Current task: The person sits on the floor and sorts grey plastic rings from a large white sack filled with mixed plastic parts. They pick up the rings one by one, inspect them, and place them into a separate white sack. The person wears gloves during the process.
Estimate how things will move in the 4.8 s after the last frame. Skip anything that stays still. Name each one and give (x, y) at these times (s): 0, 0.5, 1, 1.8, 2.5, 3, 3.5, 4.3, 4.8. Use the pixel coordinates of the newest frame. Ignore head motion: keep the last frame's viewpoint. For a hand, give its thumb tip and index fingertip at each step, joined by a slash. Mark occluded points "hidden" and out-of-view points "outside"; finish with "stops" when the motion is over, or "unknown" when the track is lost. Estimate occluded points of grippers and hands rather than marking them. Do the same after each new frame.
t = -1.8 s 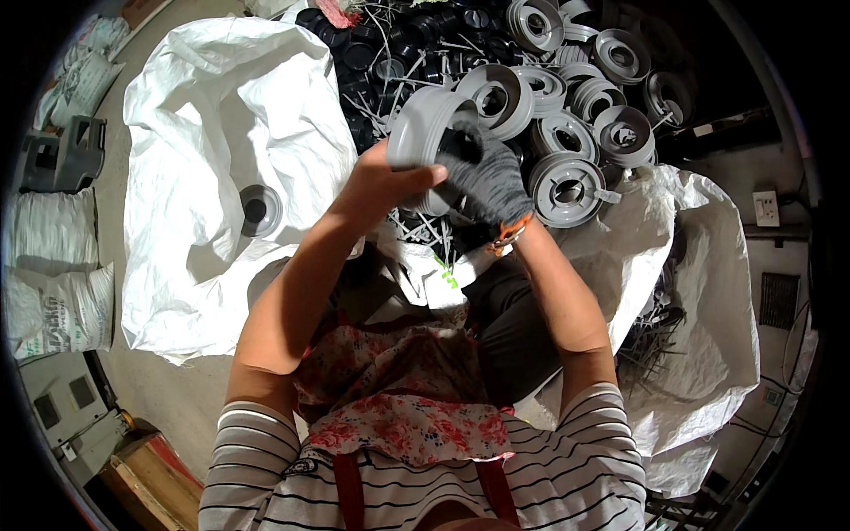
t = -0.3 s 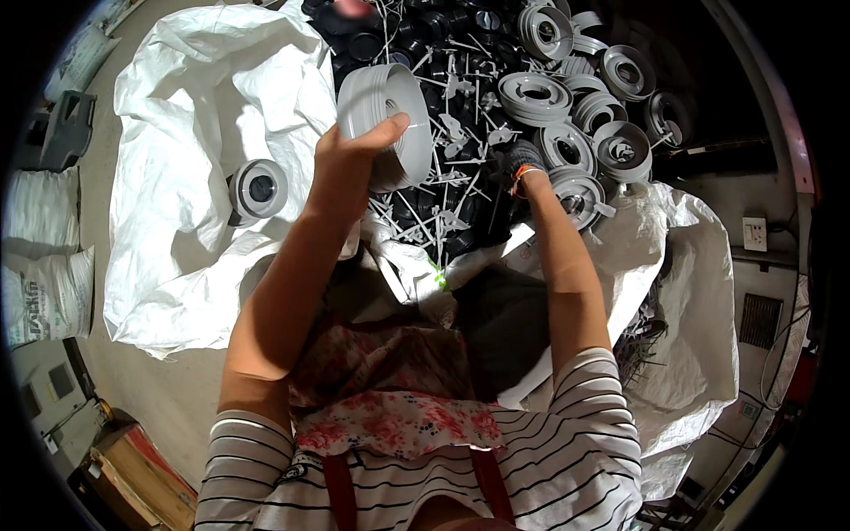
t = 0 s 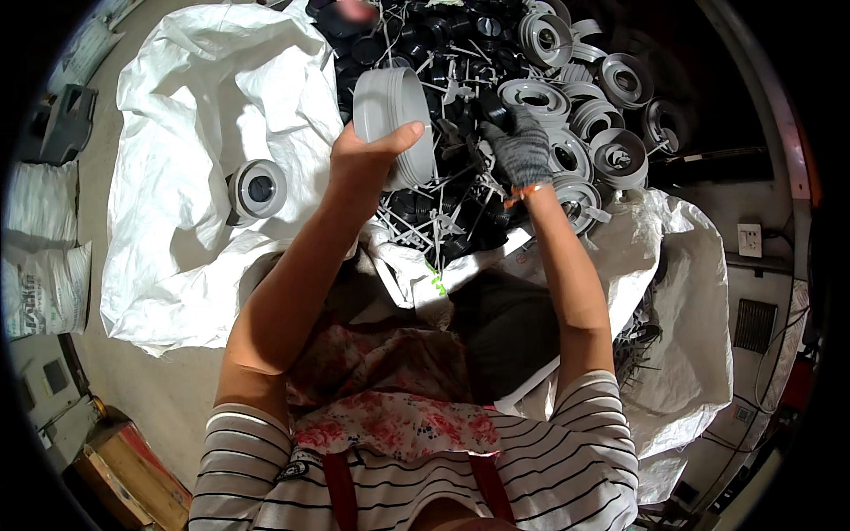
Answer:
grey plastic ring: (394, 126) (437, 152) (437, 141) (432, 148) (434, 142) (437, 148) (425, 156) (229, 124) (248, 146)
grey plastic ring: (534, 102) (534, 102) (534, 102) (534, 102) (534, 102) (534, 102) (534, 102) (541, 106) (442, 113)
black plastic cap: (493, 109) (455, 160) (463, 148) (451, 154) (452, 163) (459, 158) (438, 163) (221, 119) hidden
left hand: (417, 127)/(410, 115) (435, 157)/(442, 153) (449, 177)/(433, 162) (432, 169)/(425, 162) (441, 183)/(428, 168) (439, 189)/(428, 172) (424, 176)/(418, 176) (338, 128)/(269, 92) (357, 105)/(366, 103)
right hand: (482, 130)/(495, 116) (442, 183)/(457, 122) (439, 180)/(458, 124) (435, 187)/(456, 122) (435, 186)/(444, 141) (433, 186)/(443, 156) (426, 197)/(438, 141) (471, 115)/(488, 93) (512, 66)/(481, 72)

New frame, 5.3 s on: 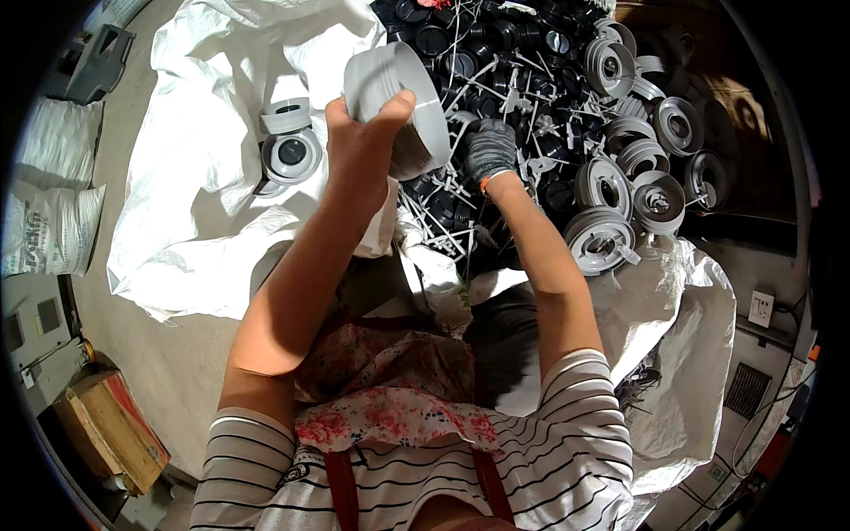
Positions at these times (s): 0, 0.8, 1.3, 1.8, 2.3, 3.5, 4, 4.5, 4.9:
grey plastic ring: (397, 110) (483, 168) (485, 153) (476, 144) (271, 133) (320, 149) stops
grey plastic ring: (604, 189) (604, 189) (604, 189) (604, 189) (603, 186) (435, 136) (478, 170) (474, 160) (466, 159)
black plastic cap: hidden (488, 170) (497, 166) (490, 164) (269, 132) (296, 160) stops
left hand: (401, 97)/(382, 93) (485, 172)/(479, 178) (495, 199)/(484, 167) (491, 204)/(474, 172) (403, 113)/(356, 81) (456, 136)/(443, 128) (478, 169)/(488, 163) (481, 186)/(473, 170) (479, 195)/(463, 183)
right hand: (470, 142)/(472, 135) (481, 204)/(507, 139) (488, 181)/(500, 155) (487, 175)/(478, 186) (583, 159)/(603, 157) (540, 154)/(555, 146) (475, 203)/(506, 135) (497, 177)/(491, 171) (466, 197)/(490, 149)

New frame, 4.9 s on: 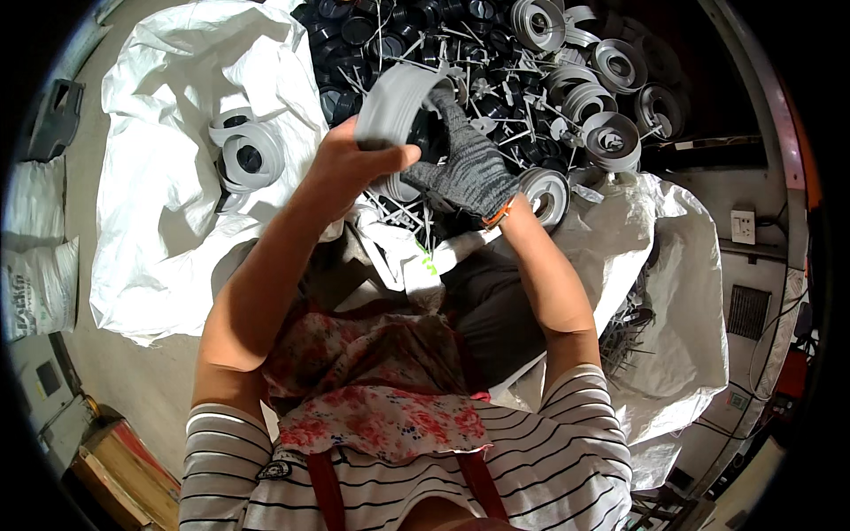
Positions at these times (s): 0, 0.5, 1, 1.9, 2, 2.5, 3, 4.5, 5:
grey plastic ring: (405, 129) (214, 151) (242, 145) stops
grey plastic ring: (539, 199) (539, 206) (464, 141) (426, 121) (432, 125) (435, 145) (425, 122) (232, 119) (232, 119)
grey plastic ring: (610, 141) (610, 141) (610, 141) (610, 141) (610, 141) (610, 141) (610, 141) (424, 91) (443, 78)
black plastic cap: (425, 134) (213, 151) (226, 145) (226, 145) (226, 145) (226, 145) (226, 145) hidden hidden
black plastic cap: hidden hidden hidden (460, 118) (447, 127) (451, 154) (449, 120) (232, 116) (232, 116)
left hand: (414, 152)/(399, 145) (352, 106)/(308, 76) (451, 199)/(467, 96) (422, 135)/(420, 105) (422, 149)/(432, 105) (429, 135)/(435, 123) (429, 132)/(436, 112) (439, 91)/(428, 92) (439, 76)/(444, 76)
right hand: (406, 159)/(424, 113) (550, 184)/(541, 170) (497, 129)/(493, 111) (478, 95)/(478, 89) (447, 119)/(458, 103) (444, 180)/(437, 121) (439, 140)/(446, 157) (516, 94)/(525, 93) (469, 106)/(474, 87)

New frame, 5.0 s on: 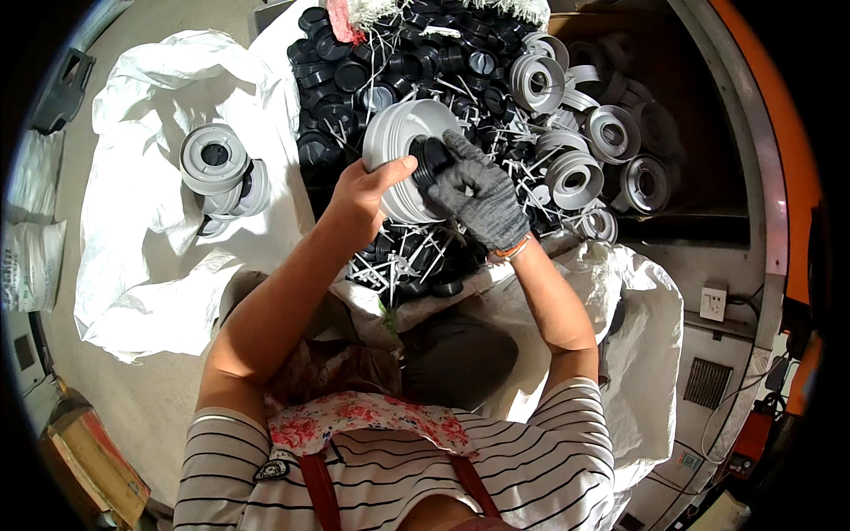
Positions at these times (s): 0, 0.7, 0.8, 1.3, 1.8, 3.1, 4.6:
grey plastic ring: (414, 159) (430, 215) (430, 208) (435, 216) (337, 132) (190, 179) (190, 179)
grey plastic ring: (574, 179) (574, 179) (574, 179) (574, 179) (574, 179) (344, 147) (399, 159)
black plastic cap: (432, 162) (439, 218) (444, 208) (445, 218) hidden (186, 180) (186, 180)
black plastic cap: hidden hidden hidden hidden hidden (402, 141) (424, 170)
left hand: (408, 164)/(415, 158) (417, 208)/(434, 192) (423, 209)/(435, 195) (430, 215)/(439, 206) (379, 194)/(333, 133) (366, 139)/(354, 136) (412, 197)/(400, 158)
right hand: (437, 189)/(445, 168) (440, 246)/(432, 187) (435, 241)/(439, 178) (435, 247)/(448, 187) (465, 171)/(465, 166) (413, 141)/(421, 122) (399, 194)/(414, 130)

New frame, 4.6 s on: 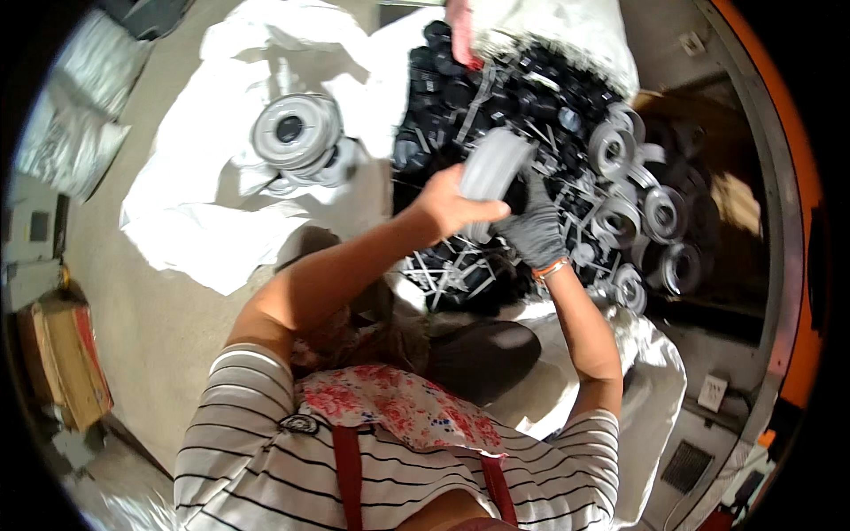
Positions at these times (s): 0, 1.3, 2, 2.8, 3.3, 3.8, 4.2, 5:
grey plastic ring: (495, 179) (260, 91) hidden hidden hidden hidden hidden hidden
black plastic cap: (515, 194) (257, 85) hidden hidden hidden hidden hidden hidden
white woven sack: (252, 153) (207, 120) (271, 111) (295, 73) stops
grey plastic ring: (628, 291) (628, 291) (628, 291) (629, 290) (499, 200) (450, 216) stops
grey plastic ring: hidden hidden hidden (663, 213) (663, 213) (642, 196) (477, 238) (430, 245)
grey plastic ring: hidden hidden hidden (682, 266) (682, 266) (665, 251) (549, 205) (556, 200)
grey plastic ring: hidden hidden hidden hidden hidden hidden (672, 262) (584, 220)
left hand: (497, 213)/(494, 179) (87, 93)/(91, 94) (208, 86)/(197, 82) (453, 151)/(420, 102) (455, 133)/(422, 100) (438, 123)/(404, 101) (449, 123)/(419, 101) (452, 133)/(421, 102)
right hand: (484, 208)/(510, 160) (328, 81)/(331, 79) (456, 140)/(470, 129) (613, 282)/(613, 284) (631, 220)/(640, 217) (647, 222)/(649, 234) (613, 219)/(641, 217) (583, 237)/(591, 217)

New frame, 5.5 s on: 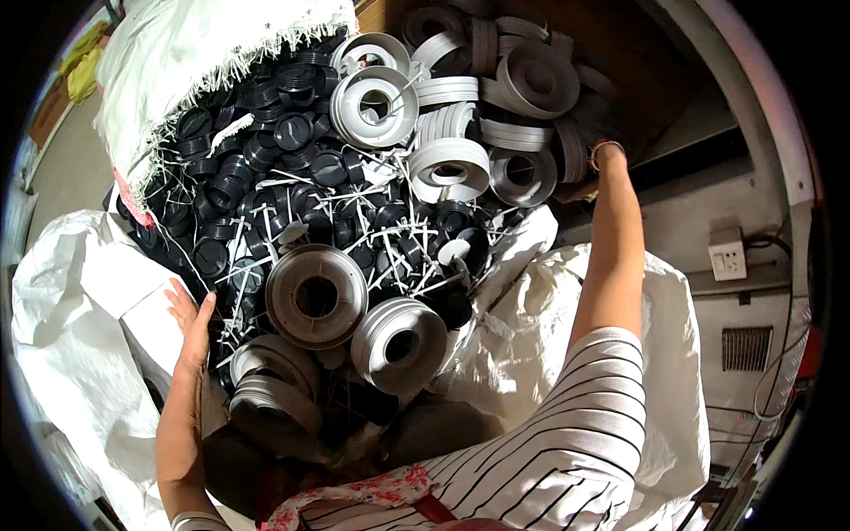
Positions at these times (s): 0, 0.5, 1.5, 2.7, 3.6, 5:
grey plastic ring: (538, 81) (538, 81) (462, 217) hidden hidden hidden
grey plastic ring: hidden hidden hidden (365, 178) (383, 198) hidden
grey plastic ring: (373, 106) (373, 106) (373, 106) (373, 106) (334, 113) hidden
right hand: (586, 126)/(601, 117) (558, 129)/(577, 109) (532, 105)/(542, 92) (423, 91)/(465, 74) (416, 101)/(432, 94) (366, 159)/(351, 139)

